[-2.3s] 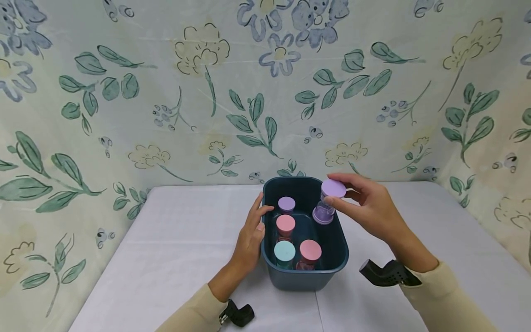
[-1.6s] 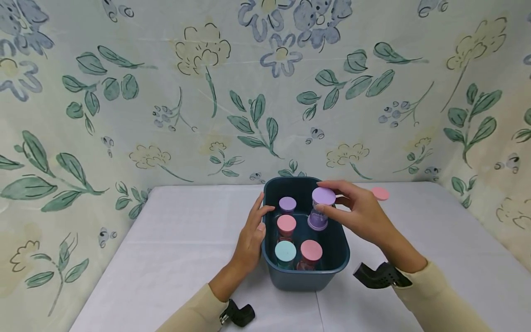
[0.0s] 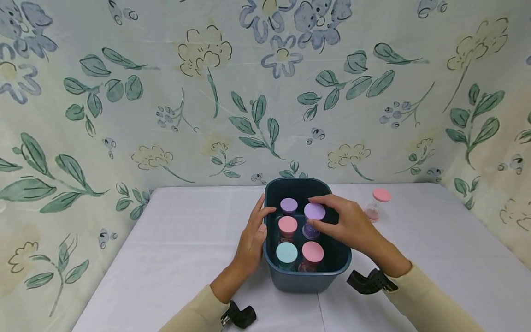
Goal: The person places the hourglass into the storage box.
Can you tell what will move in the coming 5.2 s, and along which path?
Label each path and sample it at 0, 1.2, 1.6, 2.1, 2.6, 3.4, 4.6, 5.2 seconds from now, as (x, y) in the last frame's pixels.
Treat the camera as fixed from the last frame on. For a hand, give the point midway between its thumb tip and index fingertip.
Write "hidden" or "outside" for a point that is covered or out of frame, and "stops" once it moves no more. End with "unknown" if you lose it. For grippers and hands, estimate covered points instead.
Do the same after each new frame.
purple hourglass: (313, 221) (310, 232) (310, 234) (311, 234) (310, 229) (309, 228) (311, 235) (311, 234)
right hand: (314, 213) (311, 225) (312, 228) (312, 228) (312, 224) (310, 226) (311, 231) (311, 224)

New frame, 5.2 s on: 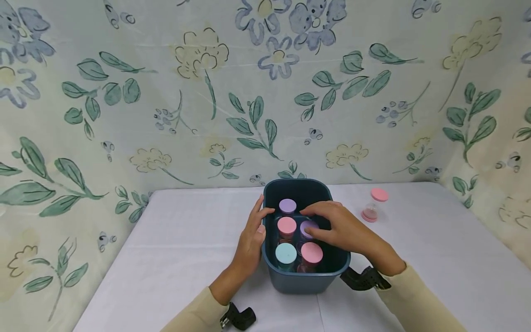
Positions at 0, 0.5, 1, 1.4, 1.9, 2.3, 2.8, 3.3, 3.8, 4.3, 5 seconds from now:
right hand: (308, 223) (311, 213) (321, 205) (336, 195) (349, 187) (358, 182) (371, 177) (378, 177) (381, 178) (381, 181) (381, 185)

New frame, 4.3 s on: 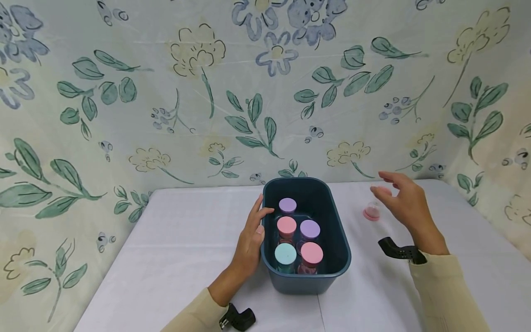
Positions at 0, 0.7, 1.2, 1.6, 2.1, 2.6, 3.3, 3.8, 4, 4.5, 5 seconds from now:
pink hourglass: (377, 204) (377, 204) (377, 203) (376, 204) (377, 204) (376, 205) (376, 202) (374, 196) (374, 194) (371, 190) (368, 187)
right hand: (383, 180) (383, 183) (382, 188) (383, 190) (384, 193) (384, 193) (385, 187) (384, 184) (384, 182) (383, 180) (379, 178)

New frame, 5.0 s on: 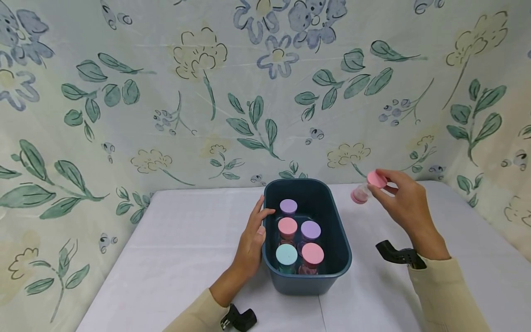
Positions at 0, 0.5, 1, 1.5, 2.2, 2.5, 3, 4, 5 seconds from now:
pink hourglass: (368, 187) (366, 185) (364, 185) (361, 184) (357, 184) (354, 185) (351, 185) (339, 188) (325, 197)
right hand: (379, 179) (378, 177) (375, 177) (374, 177) (370, 178) (369, 179) (364, 180) (353, 186) (339, 193)

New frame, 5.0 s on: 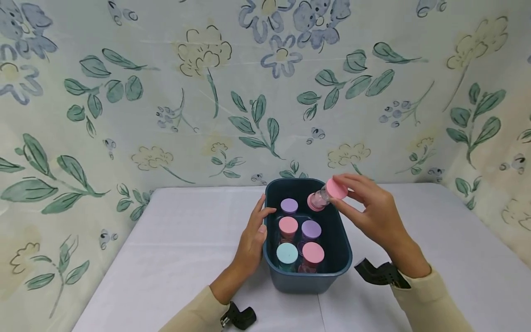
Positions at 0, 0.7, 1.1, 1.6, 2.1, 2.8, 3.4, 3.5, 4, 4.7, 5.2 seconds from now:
pink hourglass: (326, 196) (320, 198) (318, 199) (317, 203) (315, 206) (313, 208) (312, 207) (312, 206) (311, 208) stops
right hand: (340, 192) (333, 193) (328, 192) (325, 193) (321, 197) (317, 200) (316, 200) (317, 198) (315, 200) (315, 204) (314, 206)

